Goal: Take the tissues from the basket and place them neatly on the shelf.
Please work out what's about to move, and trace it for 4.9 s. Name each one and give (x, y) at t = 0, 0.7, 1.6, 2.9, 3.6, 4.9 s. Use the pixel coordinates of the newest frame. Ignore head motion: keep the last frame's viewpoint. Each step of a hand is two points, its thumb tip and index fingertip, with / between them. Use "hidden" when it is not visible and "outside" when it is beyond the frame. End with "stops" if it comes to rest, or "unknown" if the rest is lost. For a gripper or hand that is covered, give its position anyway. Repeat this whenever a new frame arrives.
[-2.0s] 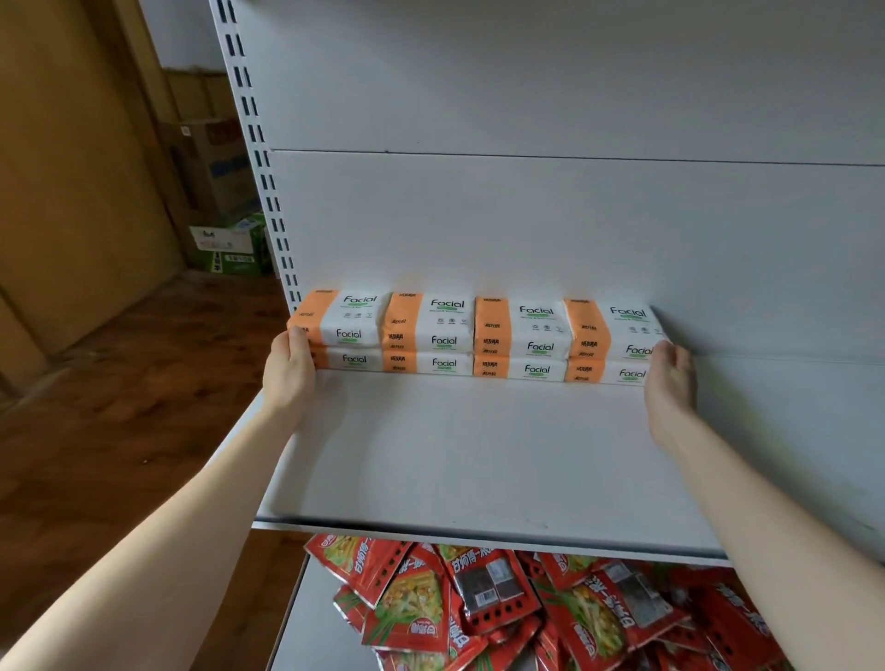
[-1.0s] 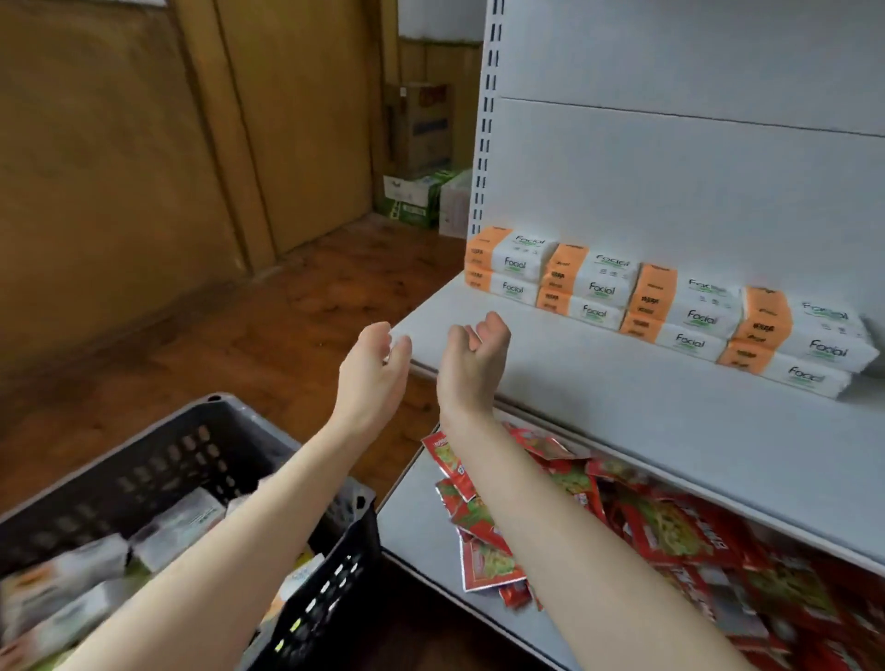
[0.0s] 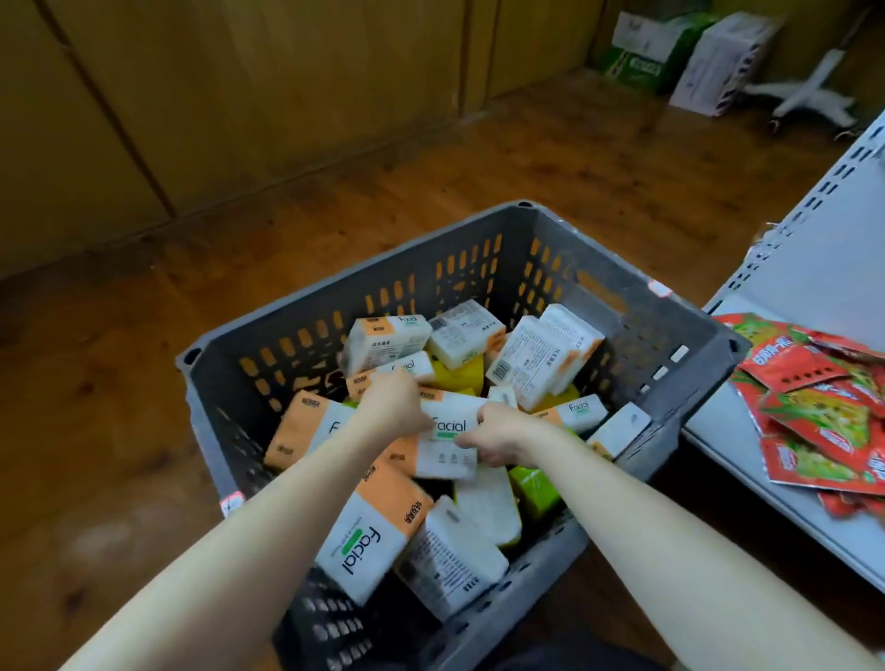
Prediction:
orange and white Facial tissue pack: (445, 415) (702, 242) outside outside hidden hidden
orange and white Facial tissue pack: (528, 361) (528, 361) (528, 361) (528, 361) (528, 361) (520, 335)
left hand: (429, 415)/(408, 395) (668, 205)/(645, 168) outside outside (837, 265)/(831, 272) (501, 289)/(492, 291)
right hand: (459, 442)/(469, 439) (794, 206)/(799, 219) outside outside (850, 275)/(815, 248) (574, 321)/(547, 314)

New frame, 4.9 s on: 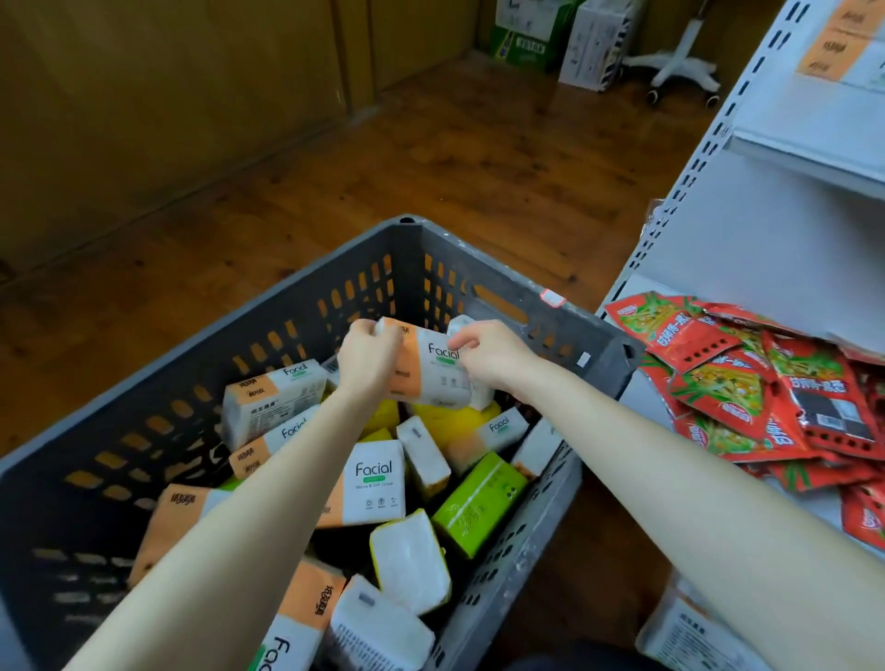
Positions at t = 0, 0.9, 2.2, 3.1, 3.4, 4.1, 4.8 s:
orange and white Facial tissue pack: (425, 364) outside outside outside outside outside outside
left hand: (390, 322)/(385, 323) outside outside outside outside outside (682, 243)/(691, 242)
right hand: (471, 348)/(444, 342) outside outside outside outside outside (694, 248)/(684, 224)

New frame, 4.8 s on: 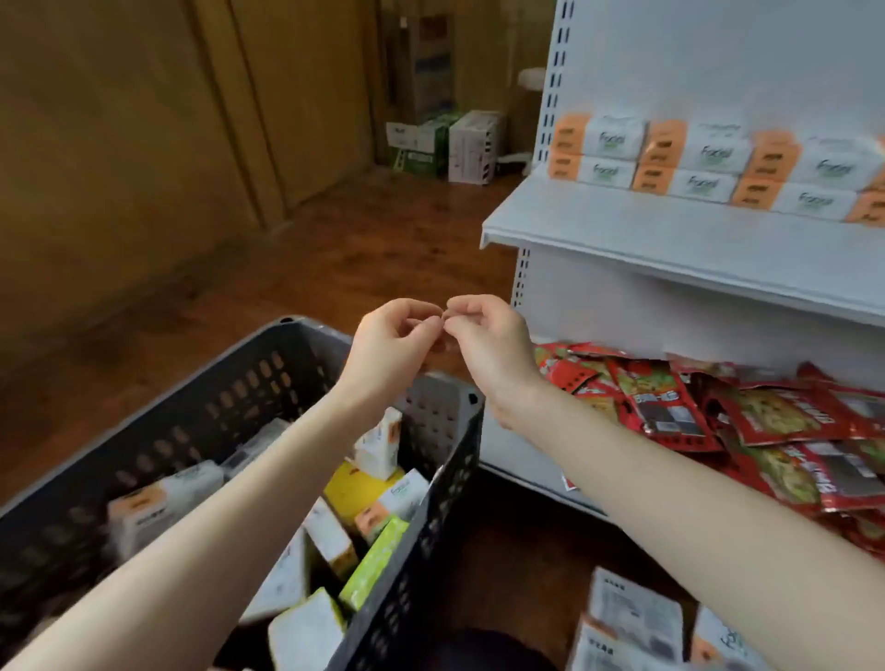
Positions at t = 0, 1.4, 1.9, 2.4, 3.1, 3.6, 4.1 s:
orange and white Facial tissue pack: (379, 443) (301, 397) (443, 257) (578, 189) (586, 177) (585, 172) (579, 188)
left hand: (437, 318)/(447, 315) (266, 388)/(269, 386) (395, 248)/(400, 253) (539, 191)/(533, 199) (537, 161)/(545, 170) (530, 155)/(537, 143) (380, 323)/(395, 312)
right hand: (452, 319)/(442, 303) (359, 371)/(344, 363) (494, 258)/(499, 246) (595, 215)/(602, 201) (612, 189)/(625, 174) (619, 181)/(625, 172) (403, 351)/(392, 358)

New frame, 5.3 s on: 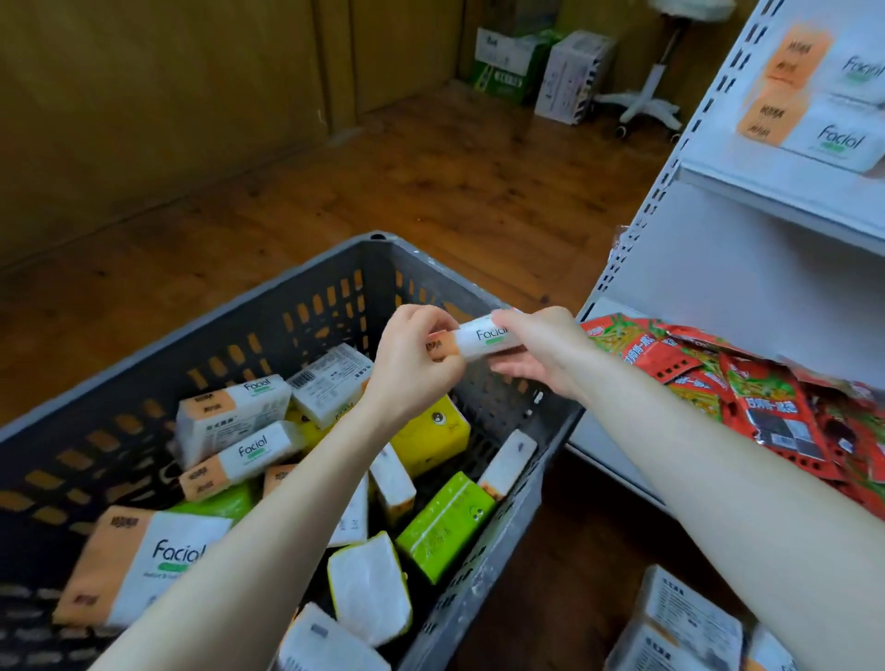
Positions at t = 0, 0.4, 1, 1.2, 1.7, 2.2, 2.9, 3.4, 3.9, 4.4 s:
orange and white Facial tissue pack: (473, 339) (519, 261) (870, 30) outside (860, 80) (843, 74) stops
orange and white Facial tissue pack: (507, 463) (507, 463) (507, 463) (507, 463) (507, 463) (507, 463) (507, 463) (507, 463) (506, 449) (467, 351)
left hand: (458, 356)/(456, 334) (489, 262)/(459, 264) (751, 17)/(788, 15) (808, 13)/(846, 31) (787, 75)/(779, 80) (765, 85)/(762, 75) (710, 117)/(712, 104) (484, 381)/(478, 379) (501, 460)/(487, 452) (419, 366)/(437, 355)
right hand: (489, 317)/(495, 328) (566, 271)/(565, 263) outside outside (864, 129)/outside (848, 131)/(878, 105) (812, 143)/(808, 139) (514, 353)/(511, 368) (531, 395)/(516, 392) (488, 336)/(502, 309)

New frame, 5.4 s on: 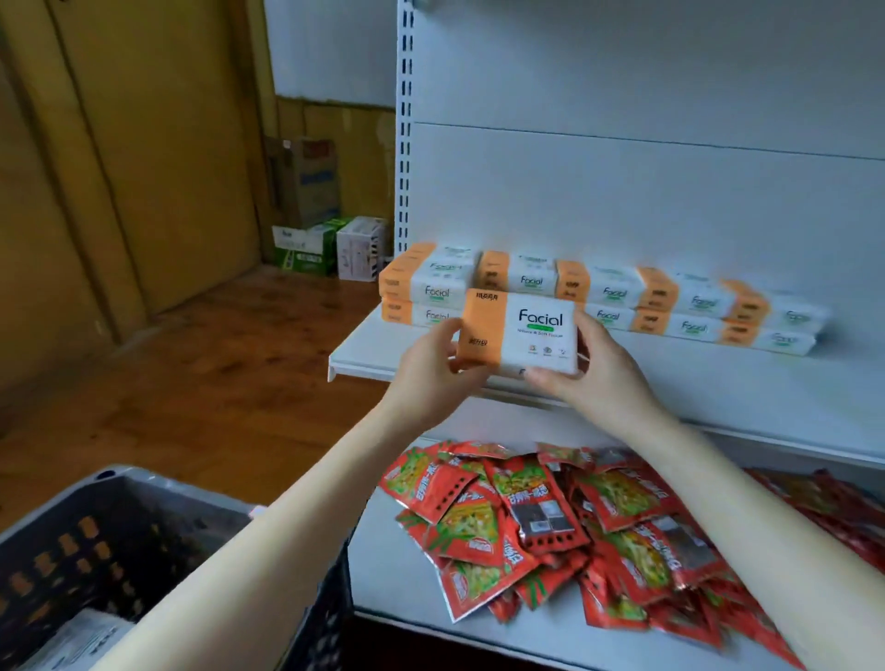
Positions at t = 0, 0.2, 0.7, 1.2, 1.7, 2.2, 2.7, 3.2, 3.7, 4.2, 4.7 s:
orange and white Facial tissue pack: (519, 332) (534, 345) (526, 318) (516, 315) (513, 322) stops
orange and white Facial tissue pack: outside outside outside outside outside outside outside outside outside outside (155, 549)
left hand: (490, 366)/(473, 323) (494, 347)/(481, 328) (477, 324)/(485, 316) (476, 328)/(486, 316) (393, 288)/(378, 277) (389, 283)/(385, 274) (379, 287)/(377, 274) (231, 442)/(245, 432) outside outside (97, 550)/(104, 530)
right hand: (521, 371)/(541, 318) (555, 353)/(566, 337) (568, 326)/(556, 314) (557, 326)/(550, 308) (478, 303)/(487, 285) (466, 298)/(472, 297) (467, 296)/(474, 297) (275, 436)/(271, 446) outside (175, 660)/(195, 639) (205, 512)/(221, 497)

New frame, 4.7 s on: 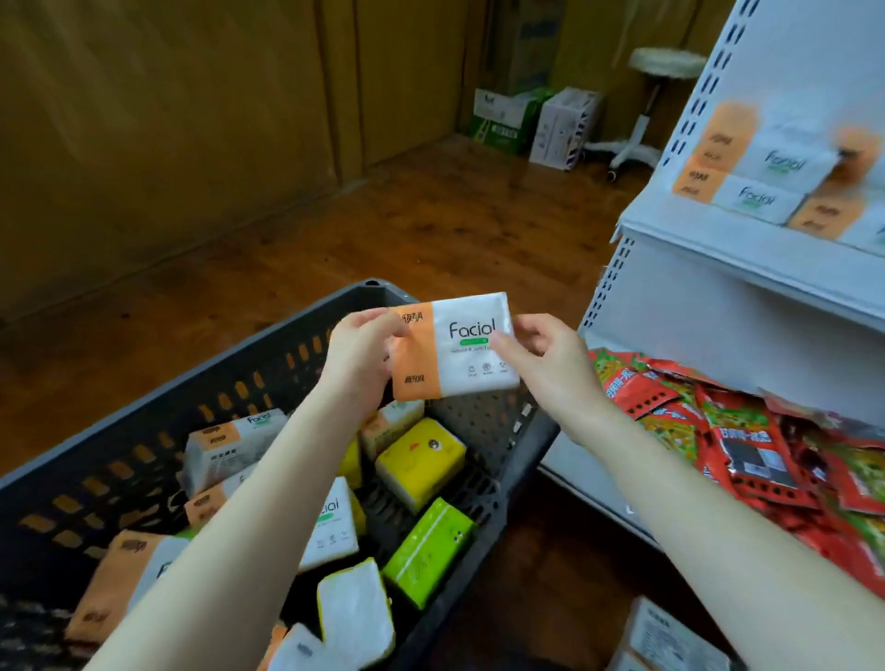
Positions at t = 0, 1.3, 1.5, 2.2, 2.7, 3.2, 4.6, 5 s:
orange and white Facial tissue pack: (452, 346) outside outside outside stops
orange and white Facial tissue pack: (333, 407) (333, 407) (333, 407) (333, 407) (333, 407) (334, 404) (791, 254) outside
left hand: (403, 332)/(410, 319) (785, 238)/(815, 176) (785, 229)/(808, 180) (860, 177)/(848, 121) (509, 322)/(506, 311) (336, 432)/(335, 408) (709, 232)/(699, 234) outside
right hand: (490, 330)/(498, 323) outside outside outside (512, 321)/(508, 317) (381, 417)/(379, 415) (871, 260)/(872, 262) outside

